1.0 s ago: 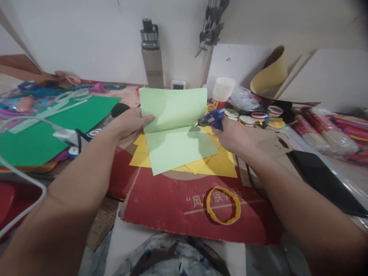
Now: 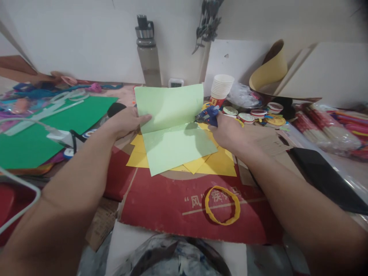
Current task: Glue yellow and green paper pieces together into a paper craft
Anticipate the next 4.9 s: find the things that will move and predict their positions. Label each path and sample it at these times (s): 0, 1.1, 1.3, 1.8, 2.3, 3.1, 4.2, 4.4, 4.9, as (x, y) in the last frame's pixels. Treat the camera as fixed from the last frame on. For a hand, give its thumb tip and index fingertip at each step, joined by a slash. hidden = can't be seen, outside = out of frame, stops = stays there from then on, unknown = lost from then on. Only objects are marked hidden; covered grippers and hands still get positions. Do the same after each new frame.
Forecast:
blue hot glue gun: (209, 115) (209, 118) (201, 124) (201, 126) (193, 128) (188, 129) (198, 128) (207, 125) (211, 123)
right hand: (211, 127)/(212, 121) (208, 131)/(210, 125) (203, 134)/(205, 132) (202, 138)/(204, 134) (194, 139)/(193, 135) (188, 140)/(190, 137) (200, 140)/(201, 137) (210, 136)/(211, 134) (211, 136)/(213, 132)

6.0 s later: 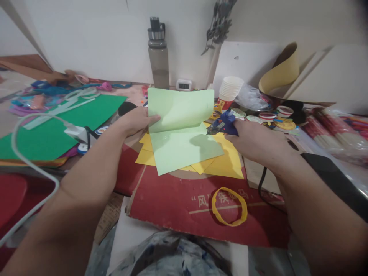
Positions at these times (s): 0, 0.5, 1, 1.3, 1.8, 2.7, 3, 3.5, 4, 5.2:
blue hot glue gun: (225, 123) (226, 122) (223, 123) (225, 122) (225, 123) (205, 129) (206, 129) (194, 132) (203, 133) (211, 132)
right hand: (225, 134)/(230, 133) (227, 134)/(230, 131) (222, 134)/(227, 132) (224, 132)/(231, 130) (226, 134)/(230, 131) (206, 139)/(207, 138) (206, 140)/(205, 137) (196, 140)/(199, 138) (201, 143)/(204, 140) (212, 142)/(213, 142)

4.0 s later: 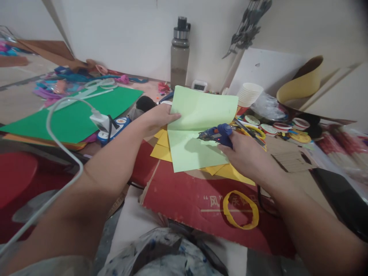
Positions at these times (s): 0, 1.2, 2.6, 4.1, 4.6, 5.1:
blue hot glue gun: (219, 134) (228, 134) (217, 131) (243, 132) (235, 135) (245, 129)
right hand: (217, 144)/(219, 142) (227, 144)/(228, 145) (221, 141)/(221, 139) (243, 142)/(243, 140) (238, 145)/(239, 142) (247, 140)/(248, 138)

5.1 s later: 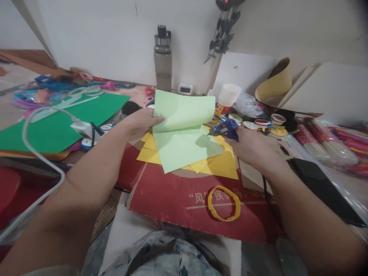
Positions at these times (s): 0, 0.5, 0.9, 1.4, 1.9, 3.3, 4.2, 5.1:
blue hot glue gun: (227, 128) (218, 133) (209, 134) (204, 131) (200, 134) (171, 136) (168, 132) (200, 137)
right hand: (228, 139)/(230, 137) (220, 142)/(222, 141) (211, 143)/(211, 141) (205, 141)/(207, 138) (200, 143)/(202, 142) (175, 146)/(176, 143) (172, 142)/(173, 139) (203, 145)/(206, 145)

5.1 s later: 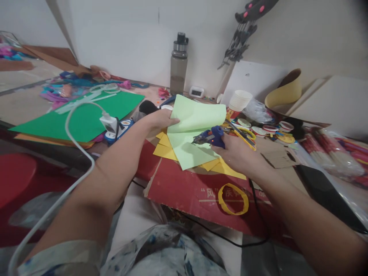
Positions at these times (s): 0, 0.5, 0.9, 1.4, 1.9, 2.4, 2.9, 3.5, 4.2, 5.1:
blue hot glue gun: (212, 136) (215, 131) (206, 128) (217, 129) (211, 127) (193, 133) (197, 134) (203, 133) (240, 131) (219, 134)
right hand: (214, 144)/(216, 144) (216, 139)/(217, 138) (210, 136)/(211, 134) (216, 138)/(217, 136) (211, 137)/(212, 135) (195, 141)/(196, 139) (200, 143)/(201, 141) (204, 142)/(204, 139) (231, 141)/(232, 141) (220, 142)/(220, 139)

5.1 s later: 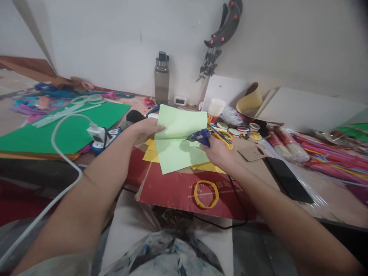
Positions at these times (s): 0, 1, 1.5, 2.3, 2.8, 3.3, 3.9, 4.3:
light green paper: (180, 139) (181, 139) (184, 140) (182, 154) stops
blue hot glue gun: (201, 137) (238, 137) (249, 151) (251, 154) stops
left hand: (169, 130)/(167, 131) (168, 131)/(166, 132) (171, 134)/(171, 133) (166, 149)/(173, 140) (183, 156)/(186, 139) (185, 156)/(184, 138) (188, 154)/(183, 136) (188, 153)/(178, 135)
right hand: (203, 144)/(203, 141) (229, 145)/(229, 144) (250, 157)/(252, 147) (189, 146)/(187, 137) (184, 151)/(185, 137) (189, 148)/(189, 136) (181, 148)/(181, 136) (185, 147)/(183, 137)

